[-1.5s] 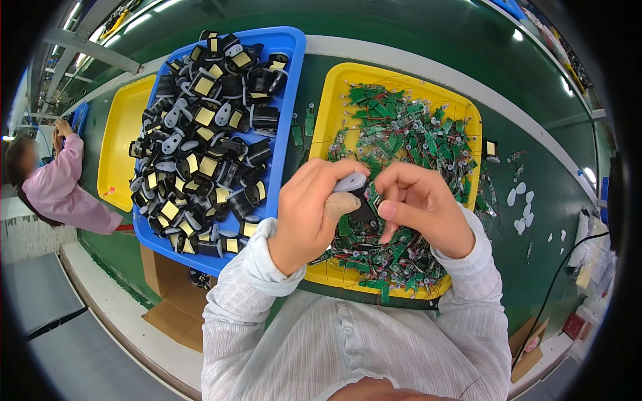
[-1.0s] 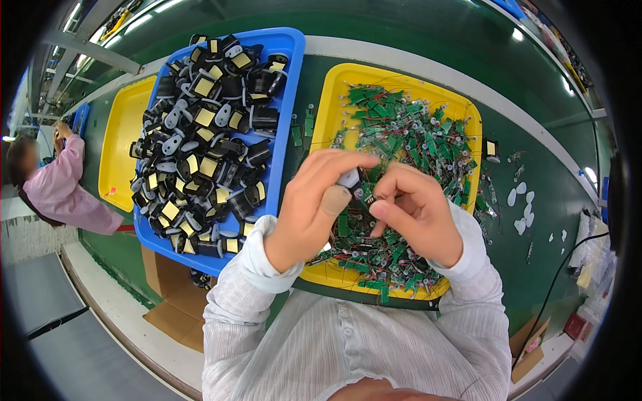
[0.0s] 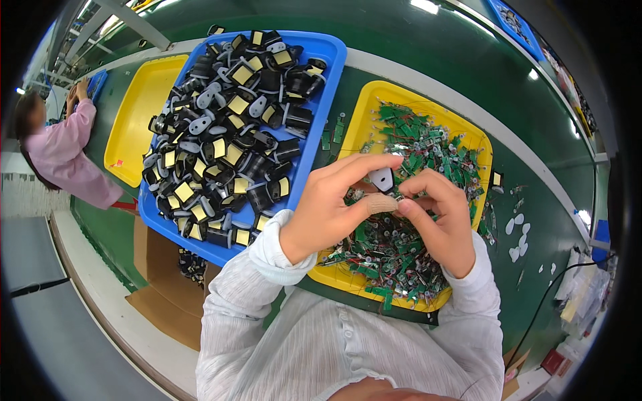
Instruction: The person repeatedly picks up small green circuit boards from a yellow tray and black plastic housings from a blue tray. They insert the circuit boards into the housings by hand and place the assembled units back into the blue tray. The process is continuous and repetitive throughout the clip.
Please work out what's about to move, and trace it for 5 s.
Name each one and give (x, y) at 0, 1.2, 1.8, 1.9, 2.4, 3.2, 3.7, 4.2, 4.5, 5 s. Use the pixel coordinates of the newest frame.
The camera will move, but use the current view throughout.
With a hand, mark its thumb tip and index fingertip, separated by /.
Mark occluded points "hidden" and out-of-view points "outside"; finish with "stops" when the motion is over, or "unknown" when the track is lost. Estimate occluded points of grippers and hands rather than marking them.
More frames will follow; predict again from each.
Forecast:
black housing with grey cap: (382, 182) (236, 27) stops
black housing with grey cap: hidden (246, 107) (339, 127) (341, 129) (394, 177) (390, 176) (388, 174) (377, 170) (389, 175) (387, 178)
green circuit board with wires: hidden hidden hidden (369, 152) (416, 182) (406, 210) (402, 212) (395, 192) (396, 202) (386, 209)
left hand: (386, 206)/(391, 159) (259, 105)/(248, 78) (349, 151)/(333, 106) (353, 155)/(332, 112) (384, 202)/(387, 175) (383, 209)/(382, 176) (379, 203)/(378, 180) (365, 191)/(367, 174) (378, 201)/(380, 180) (376, 197)/(374, 182)
right hand: (400, 205)/(400, 194) (405, 188)/(408, 174) (373, 174)/(368, 165) (383, 172)/(379, 162) (412, 196)/(413, 179) (419, 218)/(416, 218) (406, 217)/(409, 215) (413, 180)/(411, 165) (390, 204)/(390, 193) (383, 214)/(386, 198)

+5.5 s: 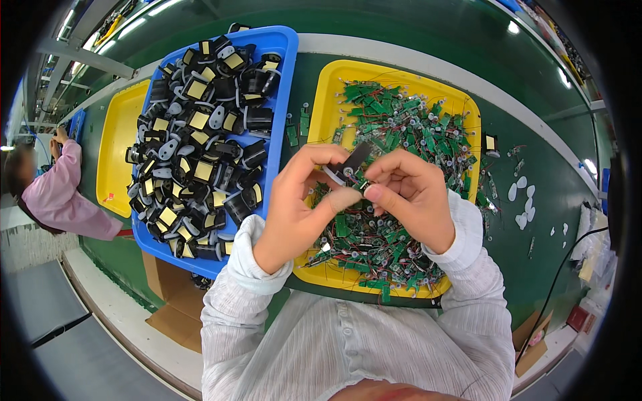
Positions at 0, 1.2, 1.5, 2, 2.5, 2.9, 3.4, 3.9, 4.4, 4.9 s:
black housing with grey cap: (351, 165) (349, 187) (348, 188) (346, 190) (347, 171) (346, 174) (322, 189) (389, 45) (396, 37) (367, 36)
black housing with grey cap: hidden hidden hidden hidden hidden hidden hidden hidden (206, 107) (296, 131)
left hand: (350, 188)/(347, 158) (342, 189)/(352, 162) (346, 186)/(351, 159) (345, 191)/(349, 161) (349, 188)/(355, 137) (356, 201)/(361, 143) (362, 204)/(363, 165) (225, 117)/(212, 107) (216, 109)/(199, 116) (312, 146)/(294, 129)
right hand: (366, 193)/(365, 177) (377, 195)/(379, 183) (379, 192)/(380, 182) (371, 195)/(364, 191) (364, 197)/(370, 189) (366, 197)/(369, 191) (368, 199)/(365, 184) (412, 61)/(414, 54) (417, 51)/(414, 35) (342, 192)/(340, 180)

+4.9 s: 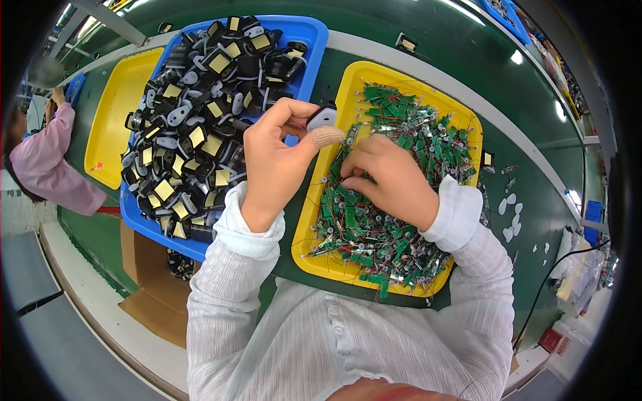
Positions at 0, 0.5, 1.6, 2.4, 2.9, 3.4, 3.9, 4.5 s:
black housing with grey cap: (322, 118) (352, 137) (380, 154) (380, 149) (378, 154) (379, 159) (379, 155) (381, 161)
green circuit board with wires: hidden (395, 179) (414, 169) (399, 175) (400, 181) (398, 184) stops
left hand: (336, 134)/(320, 116) (359, 170)/(347, 142) (372, 183)/(370, 154) (373, 184)/(374, 155) (377, 189)/(373, 163) (372, 188)/(371, 165) (375, 189)/(368, 165) (372, 188)/(371, 170)
right hand: (351, 186)/(351, 174) (396, 186)/(395, 167) (401, 174)/(404, 161) (386, 181)/(394, 166) (387, 188)/(392, 175) (379, 191)/(388, 177) (386, 186)/(392, 176) (383, 189)/(389, 182)

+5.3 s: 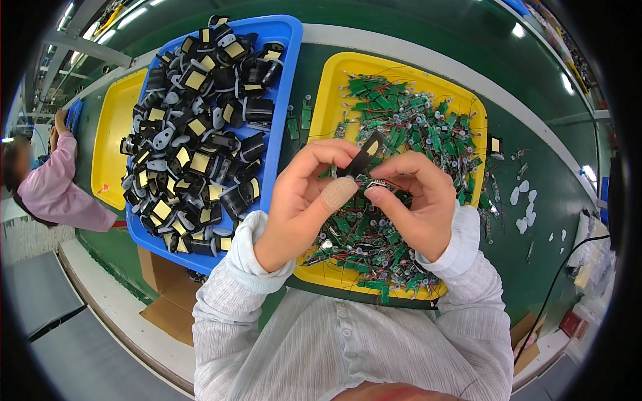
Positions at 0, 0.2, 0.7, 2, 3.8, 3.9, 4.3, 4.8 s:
black housing with grey cap: (362, 157) (356, 160) (348, 160) (347, 185) (356, 169) (356, 169) (353, 169) (321, 188)
green circuit board with wires: (379, 186) (368, 191) (372, 182) (371, 193) (365, 187) (365, 188) (363, 186) hidden
left hand: (351, 190)/(351, 162) (344, 184)/(342, 164) (359, 203)/(334, 155) (352, 192)/(351, 158) (360, 192)/(366, 139) (359, 192)/(366, 138) (349, 183)/(359, 138) (365, 195)/(372, 146)
right hand: (370, 195)/(374, 172) (363, 202)/(366, 179) (372, 187)/(371, 169) (370, 192)/(372, 178) (362, 200)/(371, 192) (362, 200)/(371, 193) (367, 194)/(369, 186) (377, 191)/(378, 181)

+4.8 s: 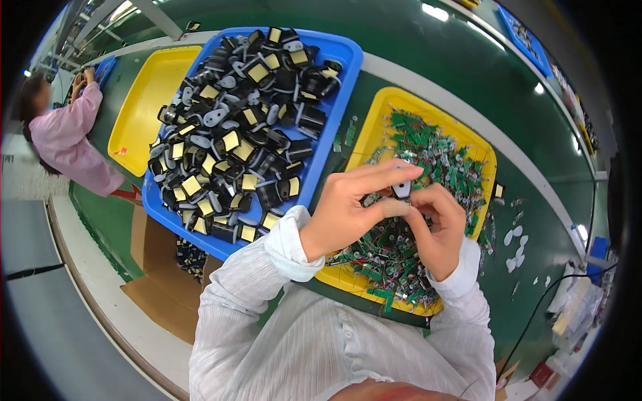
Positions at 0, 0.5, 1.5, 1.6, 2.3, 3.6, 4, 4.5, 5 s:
black housing with grey cap: (401, 188) (457, 77) (287, 21) stops
black housing with grey cap: hidden hidden (327, 112) (345, 130) (408, 182) (409, 184) (396, 174) (379, 189) (385, 191)
green circuit board with wires: hidden hidden hidden hidden (410, 204) (401, 204) (400, 190) (396, 194) (400, 196)
left hand: (398, 210)/(412, 171) (298, 120)/(285, 106) (333, 138)/(308, 123) (348, 155)/(326, 136) (398, 212)/(396, 181) (388, 198)/(396, 182) (384, 195)/(385, 172) (377, 176)/(379, 169) (388, 190)/(384, 177)
right hand: (406, 209)/(409, 201) (462, 86)/(464, 83) (399, 206)/(409, 193) (397, 209)/(405, 198) (402, 206)/(407, 203) (398, 211)/(397, 206) (402, 200)/(403, 189) (399, 206)/(403, 197) (407, 202)/(406, 196)

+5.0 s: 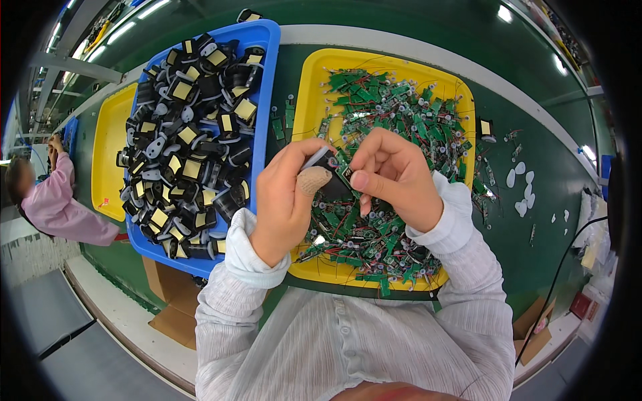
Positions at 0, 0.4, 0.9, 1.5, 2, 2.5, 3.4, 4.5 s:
black housing with grey cap: (323, 170) (323, 174) (325, 168) (326, 158) (378, 35) (387, 21) (315, 25) (315, 25)
black housing with grey cap: hidden hidden hidden hidden hidden hidden (300, 133) (275, 119)
left hand: (327, 168)/(325, 153) (331, 179)/(324, 155) (333, 172)/(333, 148) (336, 178)/(335, 134) (186, 131)/(174, 139) (173, 141)/(158, 136) (313, 162)/(288, 127) (288, 143)/(276, 115)
right hand: (351, 177)/(353, 168) (341, 187)/(343, 186) (340, 186)/(346, 188) (347, 179)/(348, 168) (388, 53)/(389, 44) (390, 27)/(397, 21) (363, 155)/(357, 140) (337, 154)/(342, 140)

